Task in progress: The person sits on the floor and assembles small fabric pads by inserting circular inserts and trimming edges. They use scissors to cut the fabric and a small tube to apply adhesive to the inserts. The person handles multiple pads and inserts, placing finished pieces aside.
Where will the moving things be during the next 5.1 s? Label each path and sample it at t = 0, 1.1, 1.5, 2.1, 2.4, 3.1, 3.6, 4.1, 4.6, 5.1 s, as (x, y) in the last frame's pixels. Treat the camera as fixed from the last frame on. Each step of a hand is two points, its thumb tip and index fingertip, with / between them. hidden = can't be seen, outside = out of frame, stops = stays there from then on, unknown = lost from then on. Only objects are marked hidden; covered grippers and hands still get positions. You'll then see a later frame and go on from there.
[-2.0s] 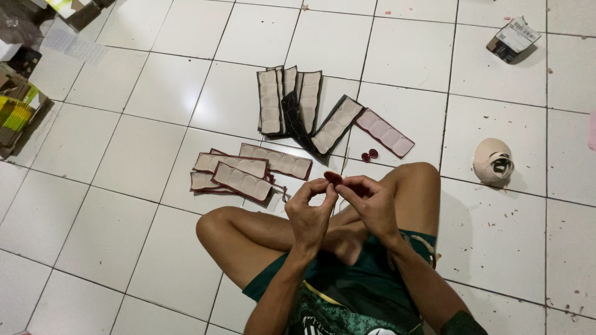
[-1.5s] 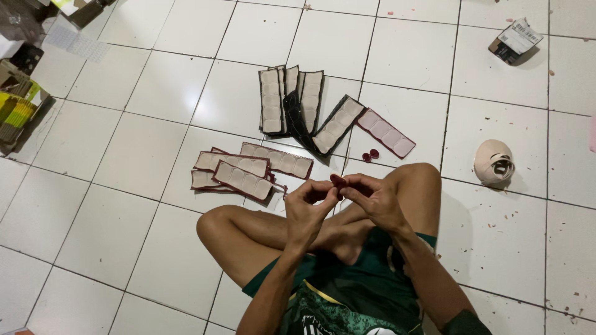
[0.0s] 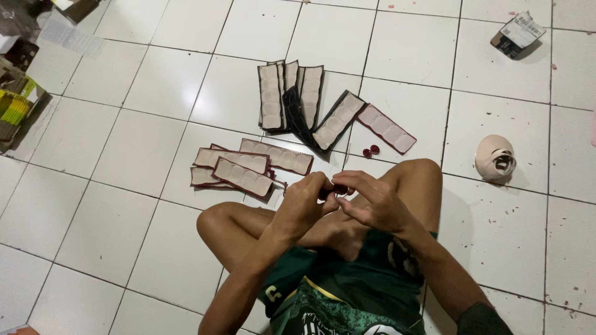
dark red bow-shaped fabric piece: (337, 191) (342, 196) (340, 200) (330, 192) (293, 199) (259, 278) outside outside outside outside
metal scissors: (402, 254) (402, 254) (402, 254) (391, 215) (342, 171) (321, 181) stops
left hand: (335, 196)/(326, 186) (337, 205)/(338, 188) (340, 203)/(337, 189) (323, 195)/(322, 191) (289, 207)/(284, 203) (261, 286)/(249, 294) outside outside outside outside
right hand: (340, 202)/(334, 178) (345, 197)/(346, 186) (346, 199)/(347, 189) (377, 212)/(379, 195) (323, 176)/(317, 163) (260, 264)/(254, 268) (217, 319)/(216, 320) outside outside outside/(109, 331)

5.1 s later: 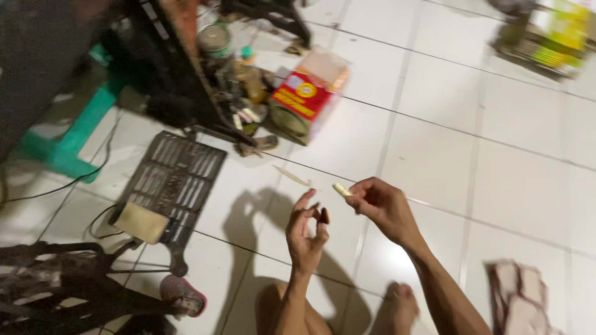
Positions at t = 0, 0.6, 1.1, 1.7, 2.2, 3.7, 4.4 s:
dark red bow-shaped fabric piece: (322, 216) outside outside outside outside outside outside
small cream tube: (342, 191) outside outside outside outside outside outside
left hand: (326, 222)/(321, 211) outside outside outside outside outside outside
right hand: (351, 200)/(352, 194) outside outside outside outside outside outside

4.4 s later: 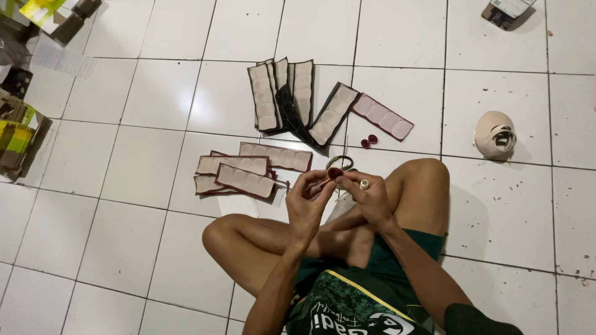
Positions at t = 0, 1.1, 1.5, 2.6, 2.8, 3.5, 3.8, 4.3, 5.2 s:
dark red bow-shaped fabric piece: (333, 175) (335, 174) (337, 191) (329, 161) (332, 164) (330, 171) (333, 184) (327, 171) (330, 182)
small cream tube: (364, 184) (342, 182) (331, 196) (373, 192) (371, 174) (357, 171) (354, 174) (354, 171) (356, 177)
left hand: (332, 183)/(326, 173) (335, 180)/(320, 151) (341, 201)/(339, 164) (330, 170)/(319, 161) (332, 174)/(318, 163) (332, 182)/(323, 164) (327, 177)/(331, 170) (311, 177)/(317, 173) (331, 188)/(329, 176)
right hand: (340, 181)/(336, 175) (346, 188)/(344, 176) (339, 198)/(335, 189) (368, 191)/(365, 204) (358, 169)/(351, 154) (341, 171)/(335, 167) (338, 177)/(337, 173) (337, 174)/(335, 163) (340, 177)/(335, 172)

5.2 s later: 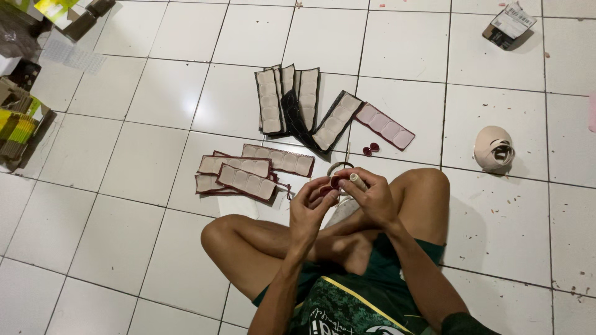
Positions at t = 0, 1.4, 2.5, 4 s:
dark red bow-shaped fabric piece: (332, 185) (334, 189) (351, 206) (369, 183)
small cream tube: (358, 181) (356, 185) (367, 201) (399, 185)
left hand: (332, 191)/(331, 180) (328, 191)/(330, 186) (339, 208)/(339, 205) (364, 188)/(362, 178)
right hand: (342, 181)/(337, 176) (339, 186)/(334, 181) (350, 200)/(347, 198) (385, 181)/(375, 175)

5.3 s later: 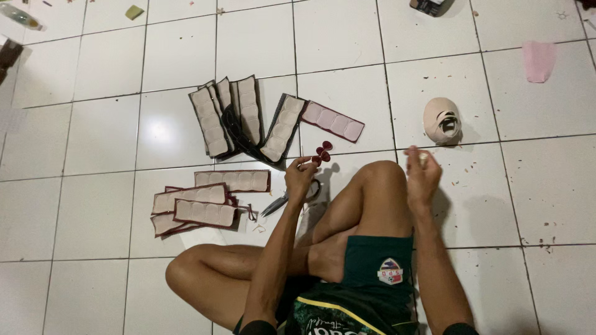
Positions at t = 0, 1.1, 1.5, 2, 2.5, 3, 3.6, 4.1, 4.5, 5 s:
dark red bow-shaped fabric piece: (320, 158) (334, 152) stops
small cream tube: (422, 158) (339, 145) (342, 141) (343, 136) (322, 162) (265, 147) (296, 155) (305, 160) (299, 184) (234, 118)
black fabric strip with beige backing: (240, 137) (240, 137) (240, 137) (240, 137) (240, 137) (240, 137) (250, 169) (258, 188) (258, 189) (240, 88)
black-edged beige fabric strip: (282, 128) (282, 128) (282, 128) (282, 128) (282, 128) (282, 122) (264, 140) (283, 166) (267, 179) (247, 83)
left hand: (317, 159)/(312, 154) (333, 149)/(325, 145) (328, 149)/(315, 140) (316, 167)/(314, 158) (240, 237)/(238, 230) (237, 199)/(235, 193) (256, 172)/(272, 168) (261, 179)/(266, 173) (252, 182)/(260, 174) (247, 178)/(258, 169)
right hand: (413, 149)/(405, 156) (332, 147)/(335, 144) (330, 147)/(331, 149) (335, 136)/(338, 138) (307, 166)/(323, 168) (255, 153)/(263, 139) (275, 160)/(283, 149) (287, 167)/(299, 161) (278, 194)/(293, 185) (237, 117)/(240, 114)

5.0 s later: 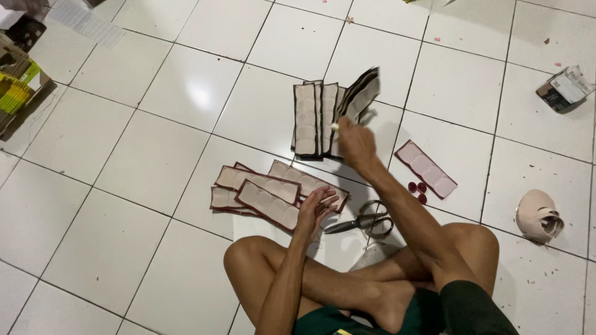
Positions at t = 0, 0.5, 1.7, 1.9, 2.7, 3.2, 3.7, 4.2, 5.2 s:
small cream tube: (335, 127) (349, 149) (523, 166) (589, 178) (329, 210) (351, 204) (338, 201) hidden hidden
black fabric strip with beige backing: (354, 100) (390, 105) stops
black-edged beige fabric strip: (361, 99) (404, 117) stops
pink fabric strip: (426, 169) (426, 169) (498, 161) (567, 170) (498, 230) stops
red-edged beige fabric strip: (267, 206) (267, 206) (267, 206) (267, 206) (269, 204) (279, 197) (285, 193) (293, 189) (322, 199)
red-edged beige fabric strip: (305, 183) (305, 183) (305, 183) (305, 183) (305, 183) (305, 183) (306, 183) (299, 171) (299, 171)
left hand: (321, 188)/(330, 183) (308, 133)/(284, 119) (294, 208)/(292, 201) (301, 201)/(299, 195) (288, 202)/(269, 202) (277, 202)/(265, 191) (294, 198)/(293, 199) (306, 200)/(284, 185) (314, 208)/(309, 195)
right hand: (339, 127)/(343, 125) (329, 142)/(348, 123) (499, 147)/(512, 155) (567, 162)/(577, 176) (314, 208)/(316, 209) (337, 192)/(335, 199) (327, 195)/(324, 190) (345, 192)/(342, 179) (351, 226)/(362, 208)

